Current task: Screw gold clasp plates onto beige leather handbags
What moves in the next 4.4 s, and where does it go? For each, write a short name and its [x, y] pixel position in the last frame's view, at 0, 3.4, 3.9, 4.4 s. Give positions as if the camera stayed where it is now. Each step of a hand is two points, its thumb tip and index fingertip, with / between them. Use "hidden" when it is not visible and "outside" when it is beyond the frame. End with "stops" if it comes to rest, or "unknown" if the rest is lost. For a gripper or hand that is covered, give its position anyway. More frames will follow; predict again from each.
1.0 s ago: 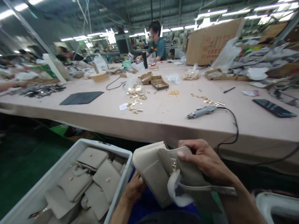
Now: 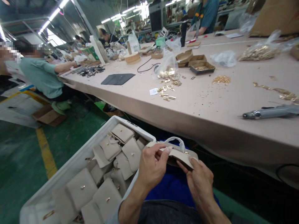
beige leather handbag: [174, 156] hidden [178, 176] [175, 157]

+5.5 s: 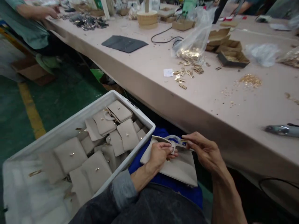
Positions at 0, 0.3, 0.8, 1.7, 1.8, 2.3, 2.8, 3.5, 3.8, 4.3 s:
gold clasp plate: [184, 141] [180, 148] [176, 152] [174, 154] [174, 154] [175, 152] stops
left hand: [176, 147]/[173, 146] [179, 150]/[175, 148] [182, 153]/[177, 151] [179, 155]/[175, 153] [176, 155]/[172, 150] [178, 152]/[177, 151] [174, 151]/[179, 155] [173, 149]/[177, 152] [172, 148]/[175, 149] [173, 154]/[172, 155]
right hand: [190, 141]/[184, 137] [183, 147]/[182, 147] [177, 147]/[176, 148] [176, 150]/[174, 151] [177, 151]/[173, 152] [177, 152]/[172, 155] [177, 152]/[174, 157] stops

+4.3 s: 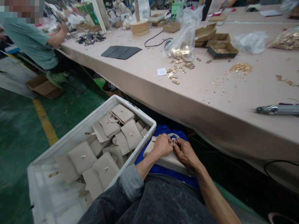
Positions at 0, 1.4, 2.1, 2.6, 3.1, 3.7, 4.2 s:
beige leather handbag: [170, 157] [170, 158] [170, 158] [167, 162] stops
right hand: [174, 144]/[175, 148] [175, 147]/[176, 150] [176, 140]/[177, 149] [174, 142]/[175, 150] [169, 142]/[171, 147] [170, 142]/[171, 146] [171, 139]/[173, 146]

